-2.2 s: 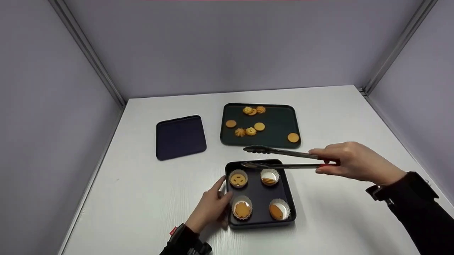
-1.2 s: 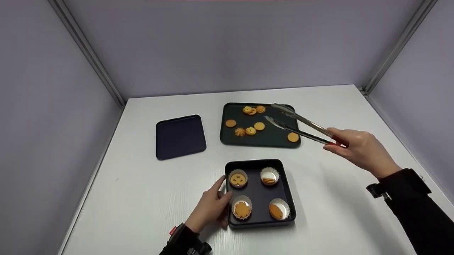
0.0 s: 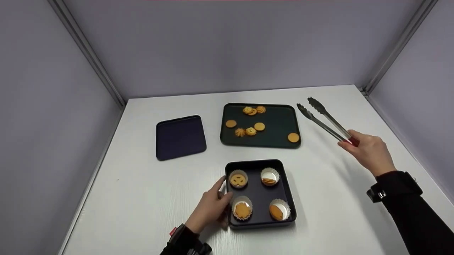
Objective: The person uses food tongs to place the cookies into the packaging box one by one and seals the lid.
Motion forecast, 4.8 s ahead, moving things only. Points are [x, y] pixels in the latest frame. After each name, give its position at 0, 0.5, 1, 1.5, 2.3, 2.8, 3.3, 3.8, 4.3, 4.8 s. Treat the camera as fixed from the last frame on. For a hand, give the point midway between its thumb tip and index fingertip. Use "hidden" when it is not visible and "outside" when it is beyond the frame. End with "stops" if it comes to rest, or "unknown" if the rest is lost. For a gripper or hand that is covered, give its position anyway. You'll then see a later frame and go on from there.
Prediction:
metal tongs with red handles: [338, 130] [342, 136] [342, 140] [341, 144] [342, 147] stops
left hand: [228, 184] [227, 184] [227, 184] [228, 184] [228, 184] [228, 184] [228, 184] [220, 175] [186, 155] [183, 156]
right hand: [342, 140] [346, 148] [347, 153] [346, 157] [346, 159] [345, 162] [344, 161] [342, 142] [330, 139] [314, 142]

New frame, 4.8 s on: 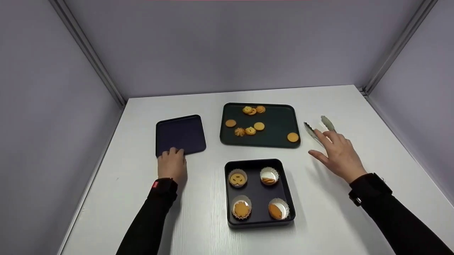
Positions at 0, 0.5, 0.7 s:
right hand: [313, 142] [303, 145] unknown

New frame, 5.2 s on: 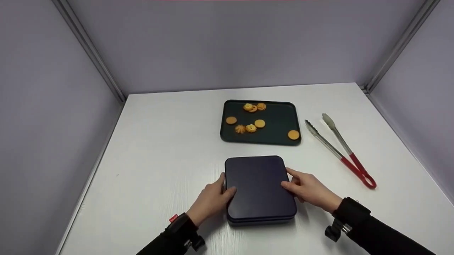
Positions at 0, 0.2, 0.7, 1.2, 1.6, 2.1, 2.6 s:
dark purple square lid: [260, 186] [260, 186] [259, 185] [258, 180] stops
dark square cookie box: [260, 192] [260, 192] [260, 191] [258, 186] stops
left hand: [228, 179] [233, 180] [246, 210] [245, 204] [245, 201] [242, 203] [234, 177]
right hand: [282, 175] [283, 176] [275, 209] [274, 202] [272, 200] [273, 202] [277, 175]

